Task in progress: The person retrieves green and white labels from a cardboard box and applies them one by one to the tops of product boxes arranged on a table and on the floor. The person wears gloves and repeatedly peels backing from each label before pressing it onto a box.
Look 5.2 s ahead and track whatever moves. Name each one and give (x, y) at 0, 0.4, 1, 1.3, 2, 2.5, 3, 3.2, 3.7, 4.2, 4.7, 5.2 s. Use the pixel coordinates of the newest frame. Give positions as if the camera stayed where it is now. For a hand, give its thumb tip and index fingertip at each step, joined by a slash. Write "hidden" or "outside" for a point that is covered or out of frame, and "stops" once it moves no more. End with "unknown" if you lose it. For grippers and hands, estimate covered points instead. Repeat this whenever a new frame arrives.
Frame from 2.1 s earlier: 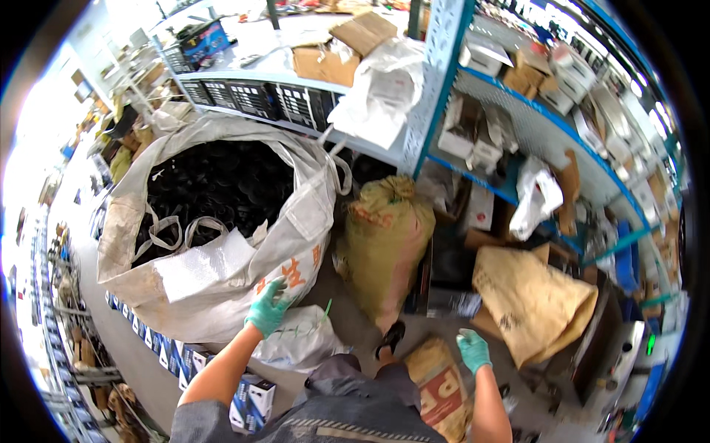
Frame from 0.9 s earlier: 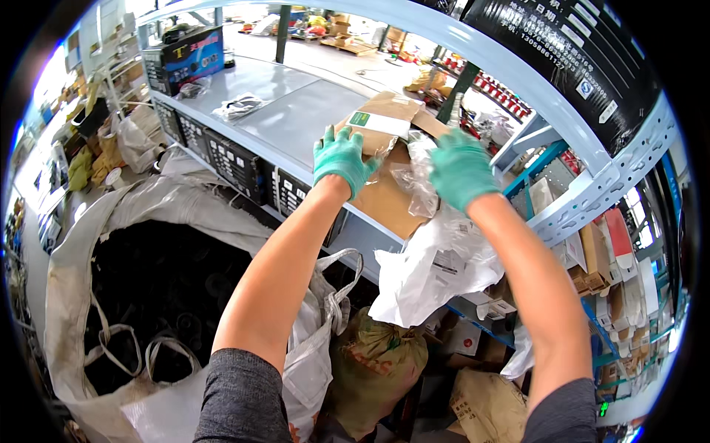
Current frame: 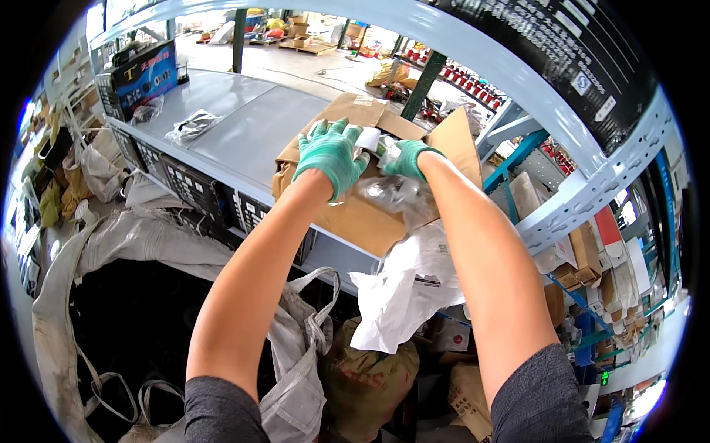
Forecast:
brown cardboard box: (372, 177) (358, 170) (356, 175) (357, 175) (357, 173) (356, 174) (348, 166) stops
stack of green and white label sheets: hidden (396, 149) (393, 147) (405, 153) (403, 156) (403, 153) (438, 123) (478, 195) outside outside hidden hidden
left hand: (363, 155)/(357, 130) (395, 284)/(403, 242) (422, 251)/(431, 213) (423, 248)/(431, 211) (421, 247)/(432, 210) (421, 245)/(431, 208) (414, 202)/(416, 172) (405, 233)/(391, 182) outside outside unknown
right hand: (383, 171)/(390, 159) (400, 153)/(400, 145) (392, 166)/(408, 143) (407, 159)/(415, 157) (411, 160)/(413, 153) (408, 153)/(416, 147) (467, 119)/(468, 105) (521, 226)/(522, 200) outside outside unknown

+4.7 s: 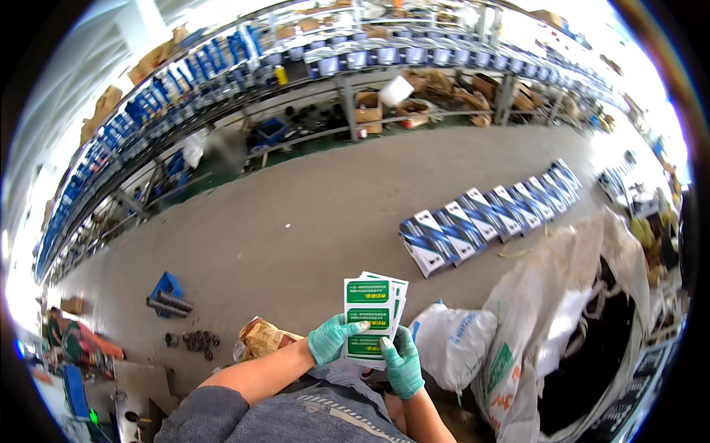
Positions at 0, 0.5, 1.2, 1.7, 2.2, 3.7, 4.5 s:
stack of green and white label sheets: (372, 316) (333, 243) (312, 137) (314, 102) (319, 73) (322, 48) (324, 59)
left hand: (367, 327)/(379, 317) (322, 259)/(333, 252) (305, 136)/(315, 141) (307, 99)/(313, 104) (311, 74)/(318, 77) (323, 50)/(324, 52) (323, 60)/(325, 61)
right hand: (382, 340)/(384, 328) (348, 253)/(350, 250) (330, 127)/(321, 125) (332, 87)/(321, 89) (327, 65)/(321, 67) (348, 57)/(342, 57) (376, 112)/(379, 115)

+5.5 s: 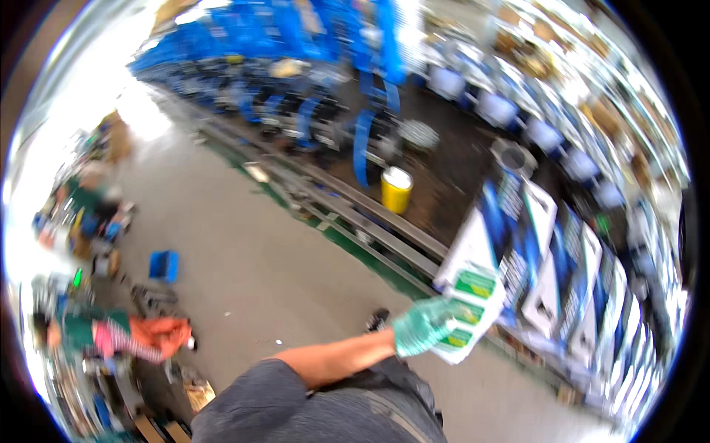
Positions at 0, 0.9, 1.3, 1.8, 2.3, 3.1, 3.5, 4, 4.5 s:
stack of green and white label sheets: (468, 310) (482, 319) (494, 323) (498, 341) (506, 300) (492, 327) (488, 326) (477, 322) (480, 323)
green sticker label: hidden hidden hidden hidden hidden (487, 336) (484, 333) (475, 329) (484, 325)
left hand: (458, 327)/(469, 317) (471, 326)/(485, 281) (478, 318)/(490, 302) (488, 339)/(527, 300) (508, 301)/(507, 286) (497, 321)/(502, 309) (492, 316)/(498, 306) (484, 311)/(489, 302) (481, 314)/(488, 305)
right hand: (427, 384)/(433, 372) (494, 331)/(492, 330) (506, 331)/(510, 322) (529, 332)/(521, 320) (514, 339)/(526, 326) (485, 365)/(502, 352) (486, 363)/(500, 355) (478, 361)/(490, 339) (487, 355)/(496, 341)

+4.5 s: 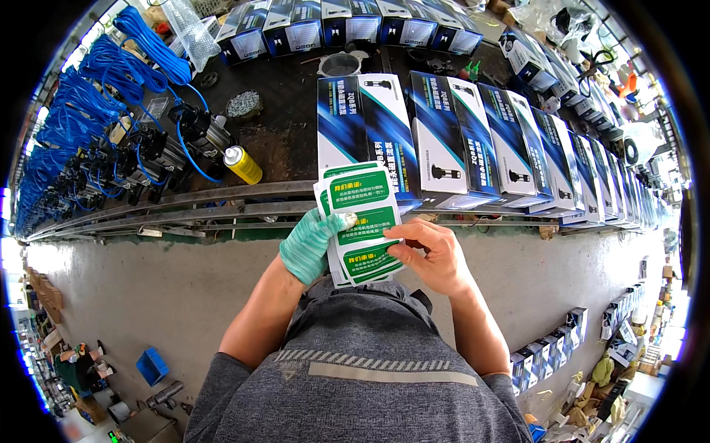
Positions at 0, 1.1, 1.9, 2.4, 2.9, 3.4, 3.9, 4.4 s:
stack of green and white label sheets: (361, 226) (368, 222) (370, 222) (377, 220) (372, 216) (293, 225) (263, 248) (259, 243)
green sticker label: (372, 260) (386, 251) (380, 248) (382, 248) (384, 243) (382, 222) (338, 169) (333, 172)
green sticker label: (366, 226) (372, 216) (378, 214) (387, 219) (383, 210) (289, 215) (260, 242) (256, 236)
left hand: (353, 217)/(362, 205) (338, 219)/(352, 214) (363, 209)/(367, 208) (371, 214)/(375, 210) (365, 203)/(369, 203) (276, 218)/(281, 216) (245, 245)/(253, 244) (242, 239)/(249, 238)
right hand: (392, 251)/(389, 233) (409, 232)/(408, 216) (401, 244)/(395, 217) (410, 241)/(405, 231) (413, 237)/(410, 231) (403, 200)/(405, 193) (336, 158)/(325, 158) (337, 163)/(328, 162)

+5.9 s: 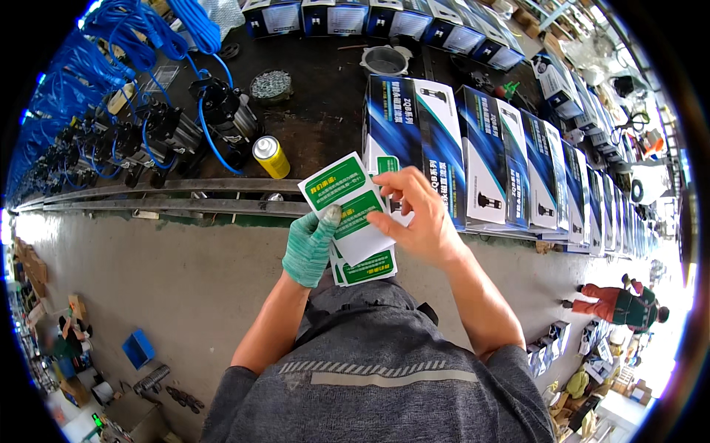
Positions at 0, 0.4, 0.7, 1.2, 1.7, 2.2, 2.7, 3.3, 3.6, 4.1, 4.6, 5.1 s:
stack of green and white label sheets: (352, 219) (389, 241) (405, 247) (451, 240) (463, 247) (450, 252) (444, 247) (441, 220) (443, 226) (428, 226) (366, 227) (350, 252)
green sticker label: (355, 214) (392, 245) (406, 254) (460, 248) (470, 260) (455, 262) (449, 232) (454, 231) (455, 231) (455, 251) (491, 248) (495, 177)
left hand: (336, 211)/(347, 211) (368, 211)/(385, 211) (394, 223)/(401, 224) (438, 212)/(440, 216) (450, 223)/(449, 225) (427, 220)/(426, 217) (452, 269)/(439, 238) (445, 247)/(441, 228) (437, 242)/(433, 225) (417, 237)/(422, 221) (376, 235)/(368, 230) (362, 260)/(355, 255)
right hand: (379, 213)/(378, 180) (410, 245)/(408, 215) (426, 255)/(423, 237) (476, 247)/(475, 240) (487, 251)/(486, 245) (478, 266)/(481, 265) (472, 231)/(465, 217) (468, 226)/(464, 204) (468, 230)/(467, 207) (460, 249)/(460, 214) (496, 244)/(491, 232) (489, 179)/(487, 168)

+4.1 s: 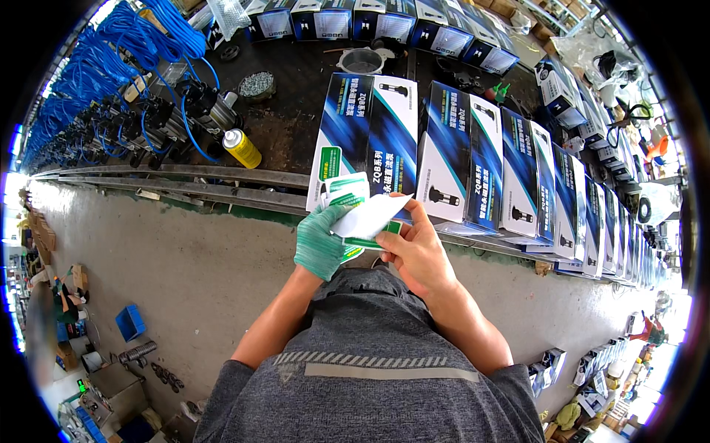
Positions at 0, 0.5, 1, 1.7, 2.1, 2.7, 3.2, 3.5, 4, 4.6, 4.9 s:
stack of green and white label sheets: (355, 213) (304, 213) (288, 235) (293, 235) (291, 235) (291, 233) (294, 233) (297, 232) (328, 219) (476, 232) (485, 233)
green sticker label: (372, 237) (411, 237) (449, 170) (443, 167) stops
left hand: (348, 225)/(354, 208) (311, 220)/(308, 216) (297, 243)/(296, 239) (302, 243)/(298, 237) (300, 243)/(297, 237) (300, 242)/(297, 238) (303, 240)/(300, 236) (305, 238)/(301, 234) (333, 230)/(328, 221) (470, 241)/(465, 229) (476, 233)/(482, 221)
right hand: (380, 236)/(391, 202) (424, 235)/(421, 221) (445, 173)/(446, 162) (436, 172)/(437, 157) (438, 180)/(434, 147) (447, 178)/(444, 158) (457, 180)/(450, 156) (456, 187)/(455, 161) (424, 183)/(428, 162) (493, 229)/(500, 202) (509, 236)/(529, 217)

